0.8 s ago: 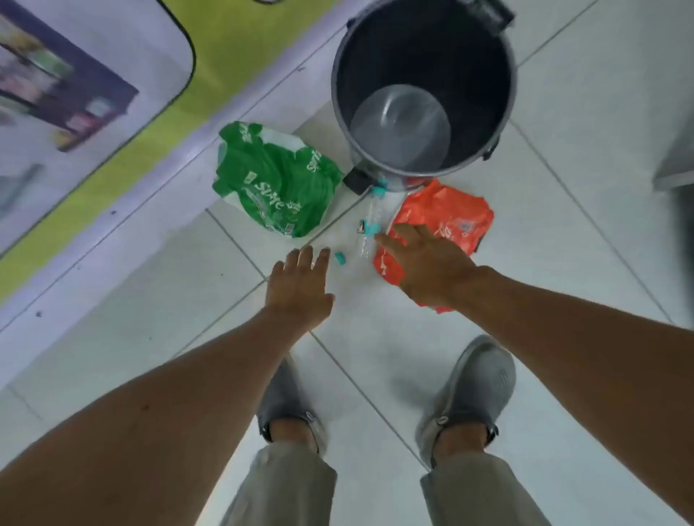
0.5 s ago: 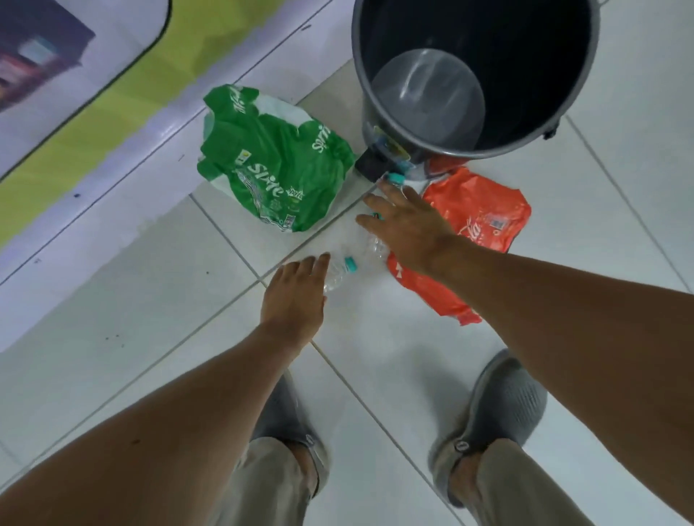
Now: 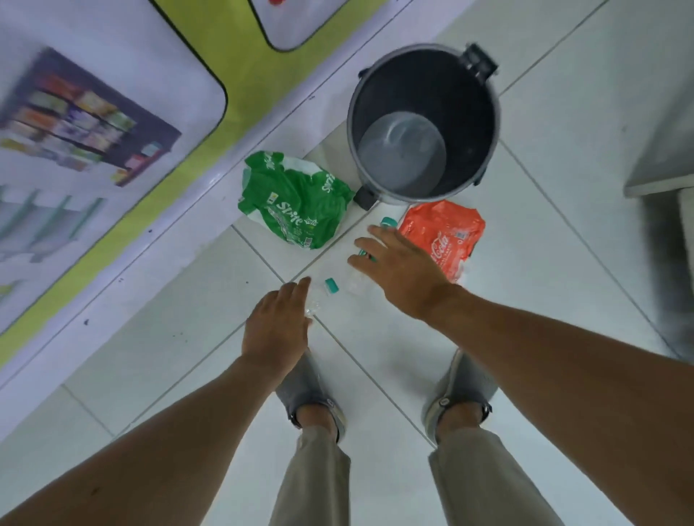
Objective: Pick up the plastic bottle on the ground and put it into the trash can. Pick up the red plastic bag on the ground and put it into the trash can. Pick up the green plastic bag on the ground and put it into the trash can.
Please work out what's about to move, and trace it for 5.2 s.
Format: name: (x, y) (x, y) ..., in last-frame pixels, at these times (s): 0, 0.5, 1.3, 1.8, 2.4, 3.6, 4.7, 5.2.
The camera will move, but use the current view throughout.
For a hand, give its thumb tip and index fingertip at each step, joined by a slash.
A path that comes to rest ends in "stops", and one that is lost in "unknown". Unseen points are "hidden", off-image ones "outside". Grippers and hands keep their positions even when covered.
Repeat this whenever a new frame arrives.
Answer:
clear plastic bottle with teal cap: (313, 297) (331, 225) (428, 158) (423, 145) stops
clear plastic bottle with teal cap: (371, 249) (420, 173) (400, 155) (389, 145) stops
red Coca-Cola plastic bag: (440, 239) (440, 239) (440, 239) (440, 239) (435, 249) (438, 145) (408, 128) (408, 128)
green Sprite plastic bag: (293, 200) (293, 200) (293, 200) (293, 200) (293, 200) (293, 200) (293, 200) (291, 218)
left hand: (309, 320)/(302, 278) (331, 251)/(319, 202) (437, 175)/(446, 117) (356, 302)/(359, 265) (433, 292)/(420, 242) (400, 168)/(412, 128) (276, 242)/(274, 169) (271, 249)/(282, 218)
right hand: (390, 260)/(357, 252) (449, 188)/(428, 151) (470, 288)/(483, 239) (464, 298)/(456, 256) (447, 279)/(435, 236) (494, 156)/(480, 125) (319, 252)/(305, 200) (318, 252)/(306, 222)

